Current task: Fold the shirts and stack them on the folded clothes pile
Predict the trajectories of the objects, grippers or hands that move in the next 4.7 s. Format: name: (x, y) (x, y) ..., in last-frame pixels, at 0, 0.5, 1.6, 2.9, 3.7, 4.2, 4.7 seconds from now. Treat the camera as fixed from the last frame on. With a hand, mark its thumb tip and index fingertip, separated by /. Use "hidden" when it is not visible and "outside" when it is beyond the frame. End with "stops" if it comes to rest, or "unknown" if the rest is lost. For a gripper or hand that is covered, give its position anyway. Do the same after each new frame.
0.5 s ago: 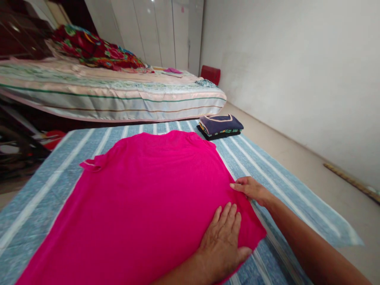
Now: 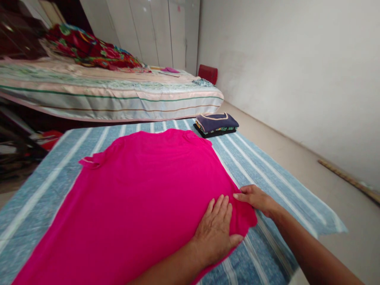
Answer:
bright pink T-shirt: (150, 192) (148, 192) (139, 186) (141, 188) (143, 188) (144, 188) (141, 186)
left hand: (242, 239)/(233, 205) (243, 238)/(231, 203) (212, 217)/(221, 208) (238, 227)/(233, 208) (244, 244)/(236, 216) (237, 222)/(236, 207) (238, 225)/(236, 205)
right hand: (233, 199)/(239, 202) (243, 207)/(247, 213) (228, 200)/(223, 192) (279, 201)/(283, 193) (232, 216)/(234, 213) (252, 205)/(254, 211) (253, 211)/(251, 208)

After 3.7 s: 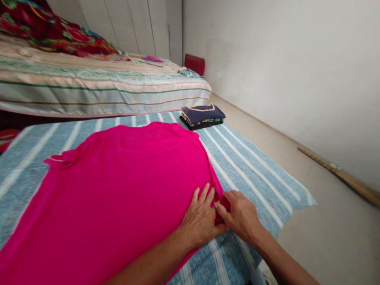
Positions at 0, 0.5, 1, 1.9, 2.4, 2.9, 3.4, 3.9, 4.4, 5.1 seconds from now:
bright pink T-shirt: (128, 187) (129, 187) (126, 185) (158, 195) (158, 195) (158, 195) (158, 195) (156, 193) (154, 190) (150, 190)
left hand: (229, 227)/(222, 203) (222, 208)/(222, 194) (224, 211)/(222, 193) (217, 211)/(217, 199) (191, 205)/(188, 191) (100, 180)/(95, 174) (84, 188)/(79, 181) unknown
right hand: (218, 204)/(220, 200) (236, 191)/(239, 196) (237, 197)/(236, 194) (225, 229)/(222, 219) unknown

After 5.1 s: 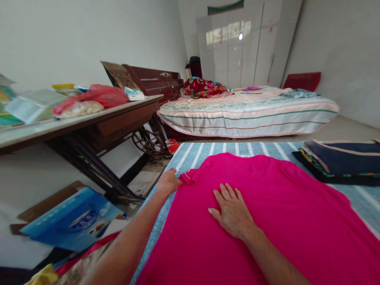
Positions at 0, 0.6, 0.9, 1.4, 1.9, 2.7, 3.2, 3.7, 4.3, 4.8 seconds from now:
bright pink T-shirt: (246, 230) (245, 227) (244, 225) (243, 224) (245, 220) stops

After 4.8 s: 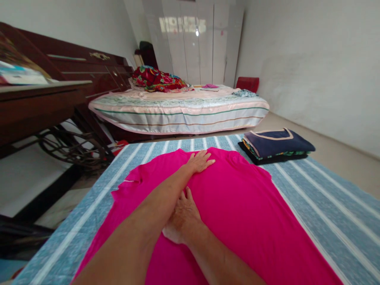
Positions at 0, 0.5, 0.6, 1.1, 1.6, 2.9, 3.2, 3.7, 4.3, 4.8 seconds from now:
left hand: (214, 160)/(211, 155) (185, 164)/(183, 158) (184, 165)/(182, 158) (182, 164)/(180, 156) (185, 163)/(182, 157) (158, 203)/(155, 190) (151, 212)/(148, 197) (136, 248)/(128, 225) outside/(111, 257) outside/(111, 257)
right hand: (155, 215)/(154, 195) (150, 218)/(162, 196) (150, 219)/(162, 196) (169, 201)/(187, 184) (169, 201)/(186, 183) (171, 203)/(187, 185) (173, 204)/(188, 187) (172, 205)/(188, 187) (162, 250)/(180, 209) (212, 220)/(224, 194)

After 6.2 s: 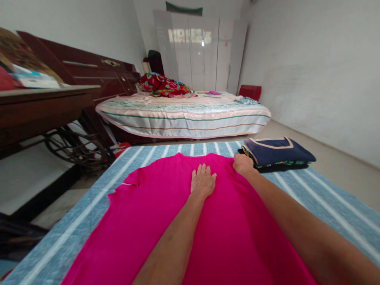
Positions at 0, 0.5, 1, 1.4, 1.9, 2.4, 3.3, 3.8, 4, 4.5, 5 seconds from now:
left hand: (215, 174)/(209, 167) (217, 174)/(209, 166) (217, 174)/(209, 166) (217, 174)/(209, 166) (216, 173)/(209, 166) (214, 172)/(207, 165) (232, 160)/(228, 155) (232, 159)/(228, 156) (232, 160)/(228, 157) (234, 161)/(228, 158) (236, 165)/(231, 161)
right hand: (235, 162)/(236, 161) (240, 158)/(238, 160) (216, 161)/(214, 158) (216, 160)/(215, 156) (238, 183)/(235, 172) (242, 192)/(244, 177) (243, 190)/(244, 176) (257, 179)/(261, 179) stops

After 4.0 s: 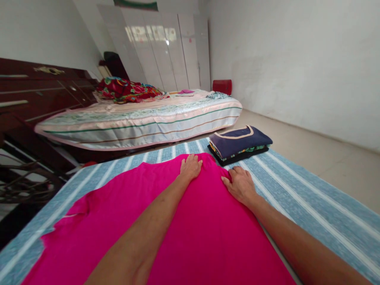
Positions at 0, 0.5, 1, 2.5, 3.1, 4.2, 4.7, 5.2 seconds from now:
bright pink T-shirt: (159, 234) (159, 234) (159, 234) (170, 242) (172, 242) (168, 242) stops
left hand: (201, 160)/(198, 158) (203, 162)/(199, 159) (204, 166)/(200, 162) (154, 172)/(150, 169) (140, 174)/(143, 173) (148, 175)/(150, 175) (152, 173)/(152, 173) (158, 172)/(157, 171)

